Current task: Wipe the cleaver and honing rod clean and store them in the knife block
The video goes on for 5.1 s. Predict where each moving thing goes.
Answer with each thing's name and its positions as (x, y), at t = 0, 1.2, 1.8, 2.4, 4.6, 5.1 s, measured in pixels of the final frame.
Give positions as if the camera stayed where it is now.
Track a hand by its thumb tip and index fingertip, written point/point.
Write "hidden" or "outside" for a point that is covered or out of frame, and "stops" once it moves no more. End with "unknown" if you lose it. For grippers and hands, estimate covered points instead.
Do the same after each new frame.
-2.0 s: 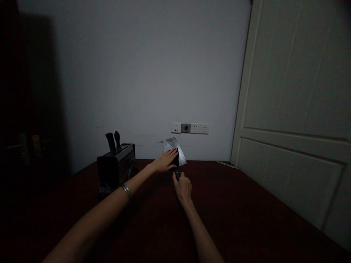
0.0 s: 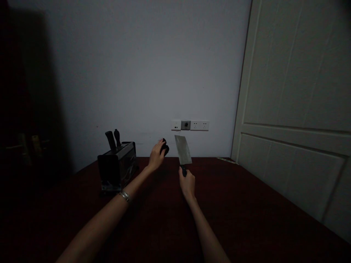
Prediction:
cleaver with black handle: (183, 153) (171, 167) (170, 177) (172, 174) (118, 123) (117, 125)
black and white cloth: (165, 148) (156, 190) stops
left hand: (165, 149)/(167, 142) (154, 171)/(166, 158) (167, 181)/(177, 167) (168, 180)/(174, 169) unknown
right hand: (181, 168)/(181, 174) (177, 166)/(172, 174) (172, 170)/(165, 182) (172, 167)/(163, 179) (112, 95)/(119, 96) unknown

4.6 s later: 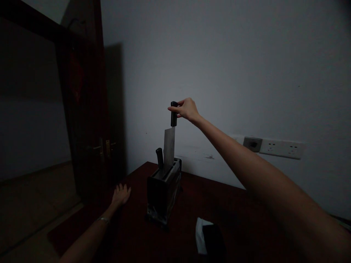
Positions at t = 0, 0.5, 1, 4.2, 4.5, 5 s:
cleaver with black handle: (170, 142) (169, 143) (168, 144) (170, 159) stops

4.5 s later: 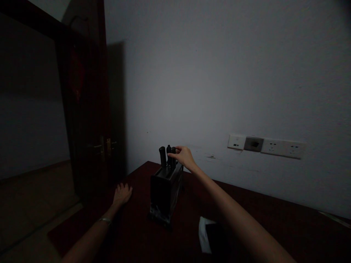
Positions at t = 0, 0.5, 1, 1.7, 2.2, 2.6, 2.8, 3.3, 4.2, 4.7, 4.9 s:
honing rod with black handle: (169, 151) (169, 151) (169, 151) (169, 151) (169, 151) (169, 151) (169, 151) (169, 150) (169, 145) (170, 140) (169, 134)
right hand: (168, 154)/(171, 150) (169, 154)/(172, 151) (167, 155)/(175, 151) (168, 157)/(179, 143) (222, 201)/(225, 188) (241, 238)/(239, 221) (241, 238)/(238, 226) (241, 238)/(237, 225) stops

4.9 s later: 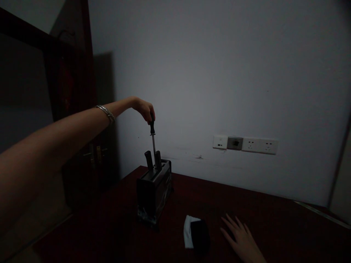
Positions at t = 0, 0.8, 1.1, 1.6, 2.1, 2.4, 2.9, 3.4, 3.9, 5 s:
black and white cloth: (197, 234) (197, 234) (197, 234) (197, 234) (197, 234) (197, 234) (200, 233) (199, 229) (209, 223) (224, 242)
honing rod with black handle: (153, 139) (176, 123) (219, 153) (239, 209) (257, 215) (251, 222) (231, 229) (233, 233) (226, 232) (220, 229)
left hand: (151, 121)/(155, 122) (172, 94)/(175, 94) (201, 124)/(205, 120) (212, 187)/(214, 179) (230, 231)/(228, 219) outside (195, 230)/(196, 223) (197, 233)/(194, 219) (213, 224)/(209, 220) (226, 251)/(224, 247)

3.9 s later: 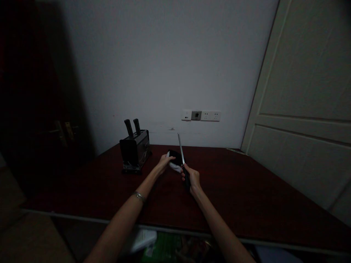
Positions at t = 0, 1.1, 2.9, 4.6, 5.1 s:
black and white cloth: (175, 161) (182, 166) hidden (177, 143) hidden
left hand: (176, 159)/(175, 158) (182, 167)/(182, 166) unknown

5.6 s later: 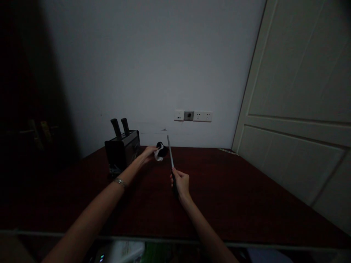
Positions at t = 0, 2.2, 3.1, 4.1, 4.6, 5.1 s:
black and white cloth: hidden (157, 161) (167, 170) (174, 166) hidden hidden

